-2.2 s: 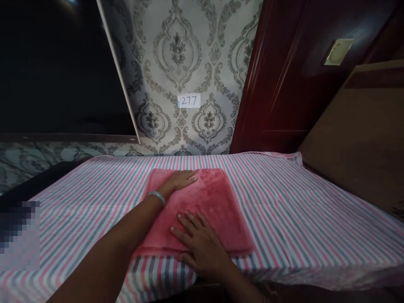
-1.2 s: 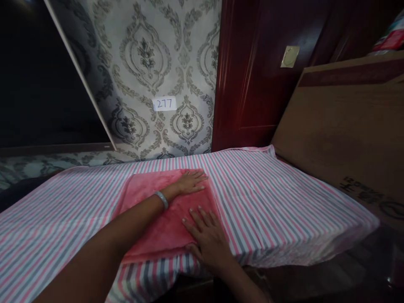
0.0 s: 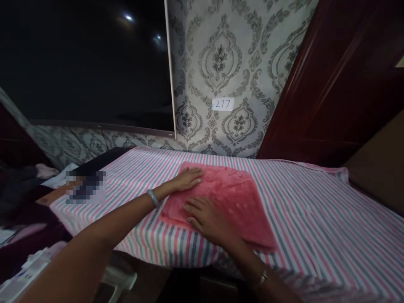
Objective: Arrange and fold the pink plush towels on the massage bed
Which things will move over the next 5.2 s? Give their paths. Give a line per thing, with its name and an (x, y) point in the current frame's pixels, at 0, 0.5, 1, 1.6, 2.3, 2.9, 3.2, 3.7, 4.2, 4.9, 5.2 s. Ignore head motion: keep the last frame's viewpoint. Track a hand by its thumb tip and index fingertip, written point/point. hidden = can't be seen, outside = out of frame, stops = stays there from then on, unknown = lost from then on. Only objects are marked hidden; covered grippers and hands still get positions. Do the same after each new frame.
pink plush towel: (218, 199) (218, 199) (218, 199) (218, 199) (218, 199) (218, 199) (218, 199) (218, 199) (218, 199) (215, 195) (218, 187)
left hand: (202, 182)/(206, 174) (200, 173)/(200, 167) (200, 168)/(198, 165) (221, 187)/(221, 174) (234, 182)/(234, 171) (245, 194)/(247, 180) (224, 223)/(230, 210) (173, 216)/(188, 205) (170, 216)/(179, 200) (168, 217)/(176, 200) (170, 198)/(176, 186)
right hand: (190, 219)/(183, 207) (178, 224)/(173, 207) (177, 223)/(173, 205) (195, 235)/(192, 211) (219, 219)/(215, 203) (233, 224)/(232, 206) (240, 228)/(236, 211) (254, 240)/(255, 216) (265, 244)/(258, 217) (267, 244)/(255, 218) (274, 219)/(264, 200)

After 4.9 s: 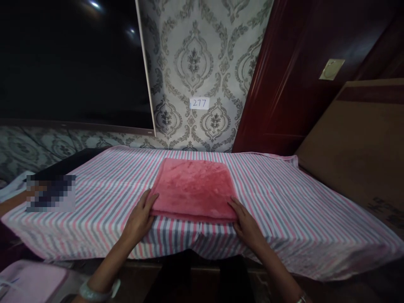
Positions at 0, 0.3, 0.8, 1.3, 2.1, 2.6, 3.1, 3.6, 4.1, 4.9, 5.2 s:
pink plush towel: (194, 187) (196, 178) (204, 182) (199, 196) stops
left hand: (150, 212)/(157, 195) (151, 192)/(157, 180) (155, 137)/(153, 139) (175, 157)/(173, 156) (192, 182)/(189, 170) (174, 174)/(169, 165) (200, 200)/(199, 185) (200, 198)/(199, 183) (200, 175)/(199, 167) (185, 169)/(182, 168) (185, 168)/(182, 168)
right hand: (239, 222)/(228, 201) (242, 199)/(234, 184) (260, 137)/(257, 134) unknown

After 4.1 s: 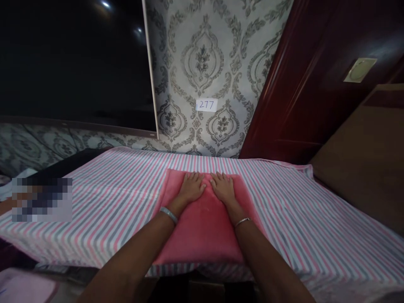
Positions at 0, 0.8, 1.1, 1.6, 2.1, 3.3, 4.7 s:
left hand: (205, 184)/(204, 175) (189, 176)/(185, 174) (189, 176)/(185, 174) (186, 174)/(183, 163) (207, 217)/(204, 198) (176, 230)/(174, 208) (182, 173)/(177, 169)
right hand: (212, 180)/(211, 173) (220, 179)/(221, 174) (236, 181)/(238, 175) (213, 206)/(209, 203) (215, 205)/(216, 192) (247, 228)/(242, 212) (224, 179)/(225, 175)

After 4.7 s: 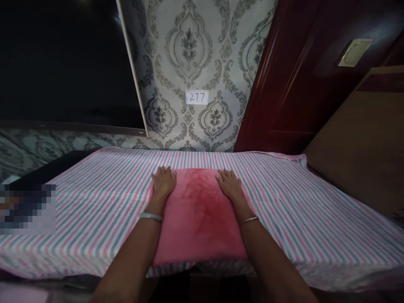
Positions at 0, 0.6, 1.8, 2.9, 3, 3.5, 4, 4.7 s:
left hand: (174, 172)/(170, 168) (205, 182)/(200, 172) (180, 174)/(175, 173) (211, 223)/(206, 203) (198, 222)/(192, 201) (179, 213)/(178, 197) (180, 214)/(180, 198) (192, 233)/(195, 212)
right hand: (218, 176)/(219, 171) (218, 177)/(219, 171) (226, 175)/(228, 171) (218, 205)/(215, 193) (218, 205)/(215, 193) (196, 212)/(193, 196) (245, 212)/(245, 200) (237, 228)/(234, 211)

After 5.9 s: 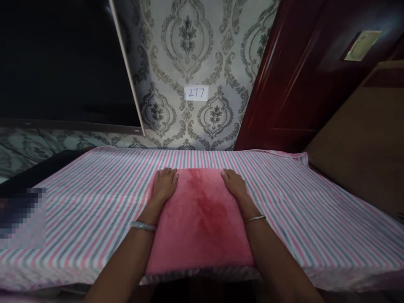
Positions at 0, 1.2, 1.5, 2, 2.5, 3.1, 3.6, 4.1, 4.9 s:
pink plush towel: (198, 214) (199, 214) (201, 216) (209, 169) (201, 217) stops
left hand: (176, 175)/(177, 171) (165, 171)/(162, 173) (165, 164)/(162, 164) (149, 162)/(150, 137) (125, 267)/(141, 251) (193, 192)/(187, 178) (173, 187)/(164, 177) (172, 170)/(169, 166) (176, 176)/(173, 171)
right hand: (223, 173)/(223, 170) (227, 173)/(231, 170) (235, 169)/(233, 166) (267, 165)/(271, 140) (277, 270)/(263, 249) (209, 184)/(210, 174) (220, 184)/(221, 177) (221, 170)/(221, 166) (223, 175)/(221, 172)

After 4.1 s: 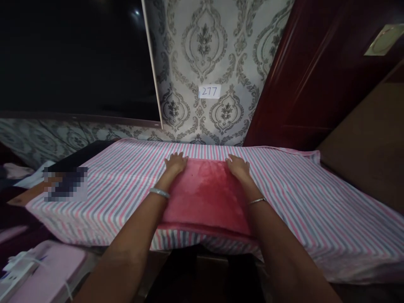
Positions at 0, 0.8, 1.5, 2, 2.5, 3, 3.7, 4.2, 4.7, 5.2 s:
left hand: (186, 158)/(183, 155) (189, 163)/(186, 160) (199, 204)/(198, 188) (173, 214)/(177, 195) (167, 225)/(170, 204) (155, 222)/(166, 205) (155, 225)/(162, 207) (214, 211)/(209, 191) (207, 213)/(204, 193) (170, 225)/(174, 206)
right hand: (228, 159)/(229, 157) (230, 164)/(229, 163) (211, 203)/(211, 188) (243, 215)/(240, 199) (245, 238)/(250, 213) (257, 239)/(255, 217) (258, 243)/(257, 221) (220, 202)/(217, 188) (220, 204)/(217, 190) (221, 207)/(219, 192)

